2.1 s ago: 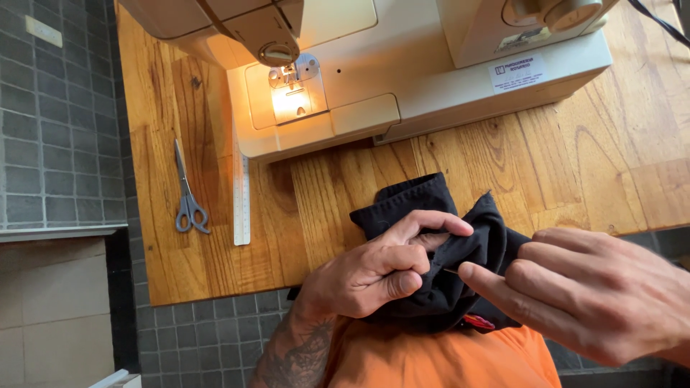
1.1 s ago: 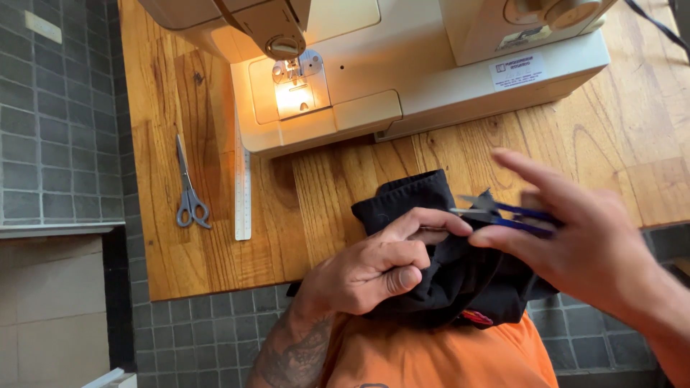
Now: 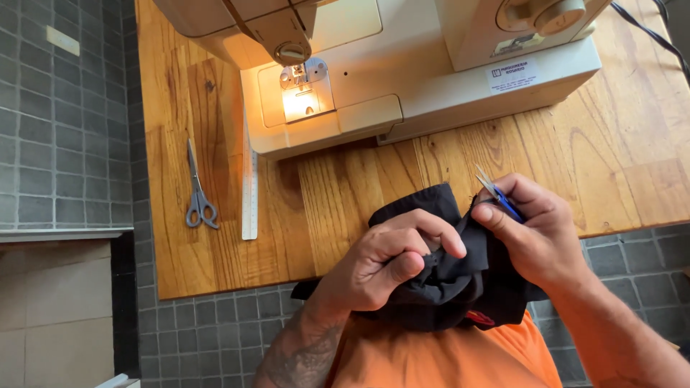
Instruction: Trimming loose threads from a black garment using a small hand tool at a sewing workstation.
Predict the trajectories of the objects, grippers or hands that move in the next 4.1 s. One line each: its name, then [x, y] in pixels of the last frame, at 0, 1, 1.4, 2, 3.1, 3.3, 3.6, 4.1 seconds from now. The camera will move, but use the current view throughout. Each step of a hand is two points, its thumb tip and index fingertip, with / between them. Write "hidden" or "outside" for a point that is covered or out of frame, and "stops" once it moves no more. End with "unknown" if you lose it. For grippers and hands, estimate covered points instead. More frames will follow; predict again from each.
black garment: [453, 269] [461, 246] stops
blue thread snips: [501, 198] [455, 287] [453, 287] [450, 279] [454, 284] [455, 282] [454, 286] [453, 287]
left hand: [414, 261]/[419, 277] [408, 254]/[419, 259] [410, 255]/[419, 261] [429, 267]/[434, 269] [424, 262]/[426, 266] [431, 263]/[427, 267] [420, 261]/[426, 265] [423, 264]/[425, 267]
right hand: [474, 209]/[483, 210] [460, 277]/[475, 327] [457, 278]/[475, 327] [457, 270]/[469, 313] [461, 277]/[491, 327] [460, 275]/[496, 321] [460, 281]/[488, 322] [458, 283]/[484, 324]

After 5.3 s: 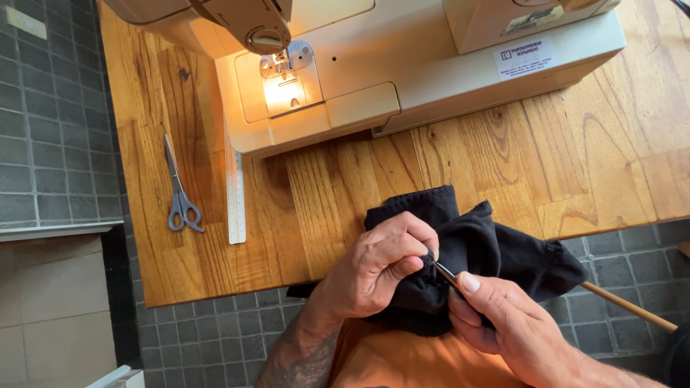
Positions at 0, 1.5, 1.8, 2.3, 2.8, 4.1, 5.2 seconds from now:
black garment: [469, 255] [458, 268] [454, 270] [461, 258] [464, 254] [469, 260] [468, 262]
blue thread snips: [457, 285] [608, 261] [504, 197] [470, 294] [452, 280] [449, 271] [465, 275]
left hand: [417, 262]/[424, 266] [418, 307]/[418, 297] [402, 282]/[413, 286] [393, 266]/[412, 274] [394, 262]/[413, 273] [401, 274]/[418, 282] [399, 281]/[424, 284]
right hand: [462, 273]/[483, 321] [514, 257]/[540, 251] [456, 215]/[469, 218] [492, 294]/[484, 324] [467, 273]/[486, 331] [460, 270]/[491, 324] [477, 267]/[492, 322]

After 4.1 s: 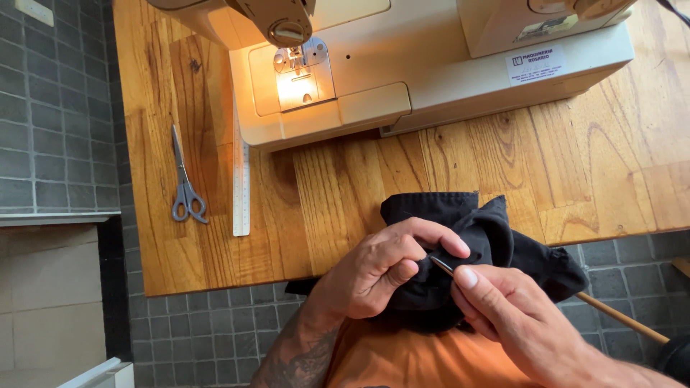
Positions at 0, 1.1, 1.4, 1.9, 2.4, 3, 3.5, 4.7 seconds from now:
black garment: [474, 259] [474, 260] [454, 283] [460, 272] [472, 286] [460, 291] [456, 263] [445, 257]
blue thread snips: [451, 272] [467, 276] [521, 265] [537, 254] [544, 220] [549, 231] [497, 320] [497, 265]
left hand: [408, 269]/[423, 279] [406, 276]/[428, 282] [415, 283]/[428, 288] [452, 277]/[440, 269] [439, 304]/[441, 299] [409, 274]/[416, 287] [422, 288]/[417, 295] [417, 269]/[414, 280]
right hand: [462, 270]/[491, 325] [479, 269]/[492, 323] [481, 257]/[471, 209] [483, 252]/[499, 251] [483, 231]/[494, 235] [539, 240]/[549, 212] [487, 328]/[496, 309] [500, 280]/[497, 262]

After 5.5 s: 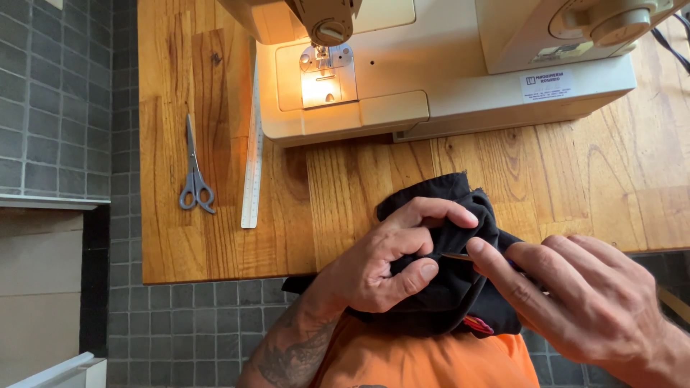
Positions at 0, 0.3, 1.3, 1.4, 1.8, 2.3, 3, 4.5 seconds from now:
black garment: [455, 259] [452, 258] [468, 273] [469, 270] [477, 260] [454, 246] [451, 270] [462, 278]
blue thread snips: [470, 259] [490, 260] [497, 219] [502, 219] [600, 229] [517, 268] [521, 252] [524, 237]
left hand: [432, 265]/[423, 275] [430, 265]/[417, 275] [440, 283]/[431, 287] [446, 280]/[437, 280] [455, 274]/[436, 252] [421, 246]/[415, 225] [420, 266]/[431, 275] [438, 277]/[441, 289]
right hand: [494, 261]/[479, 240] [511, 270]/[476, 242] [474, 240]/[455, 178] [466, 241]/[462, 231] [529, 237]/[571, 230] [482, 254]/[492, 240] [479, 238]/[484, 239] [489, 227]/[485, 230]

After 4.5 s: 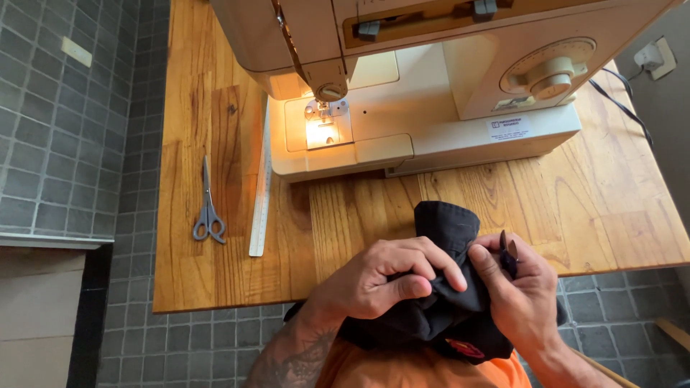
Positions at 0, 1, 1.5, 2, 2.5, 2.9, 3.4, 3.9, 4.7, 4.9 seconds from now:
black garment: [453, 293] [457, 261] [458, 260] [458, 262] [459, 264] stops
blue thread snips: [508, 258] [458, 314] [446, 304] [438, 298] [439, 300] [445, 299] stops
left hand: [427, 284]/[433, 299] [413, 265]/[417, 276] [415, 267]/[418, 276] [423, 273]/[422, 276] [424, 272]/[423, 275] [429, 278]/[425, 276] [438, 280]/[428, 280] [433, 281]/[426, 279] [428, 276]/[426, 277] [428, 277]/[425, 278]
right hand: [476, 249]/[474, 252] [458, 298]/[454, 340] [449, 299]/[458, 340] [445, 303]/[474, 329] [447, 303]/[475, 327] [454, 302]/[478, 332] [449, 289]/[491, 330] [449, 290]/[485, 334] [455, 296]/[480, 340] [453, 295]/[480, 338]

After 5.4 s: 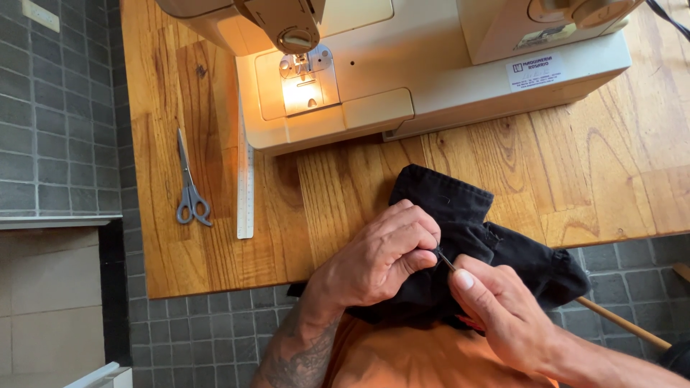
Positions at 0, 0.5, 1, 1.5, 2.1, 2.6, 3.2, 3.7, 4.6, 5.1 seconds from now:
black garment: [466, 244] [459, 246] [450, 244] [451, 254] [464, 250] [453, 247] [455, 248] [454, 250] [457, 247] [460, 256]
blue thread snips: [451, 266] [488, 270] [461, 274] [491, 229] [469, 177] [481, 263] [466, 267] [463, 267] [465, 264] [482, 254]
left hand: [433, 260]/[426, 258] [416, 249]/[419, 247] [417, 275]/[419, 280] [421, 264]/[409, 279] [444, 306]/[439, 303] [423, 268]/[421, 271] [422, 270]/[426, 272] [426, 272]/[427, 274] [438, 274]/[433, 273] [434, 279]/[439, 276]
right hand: [460, 274]/[476, 307] [494, 284]/[480, 293] [458, 287]/[470, 257] [474, 241]/[482, 213] [458, 193]/[470, 173] [487, 270]/[486, 241] [499, 280]/[471, 251] [503, 284]/[473, 251] [507, 290]/[469, 248] [502, 263]/[481, 226]

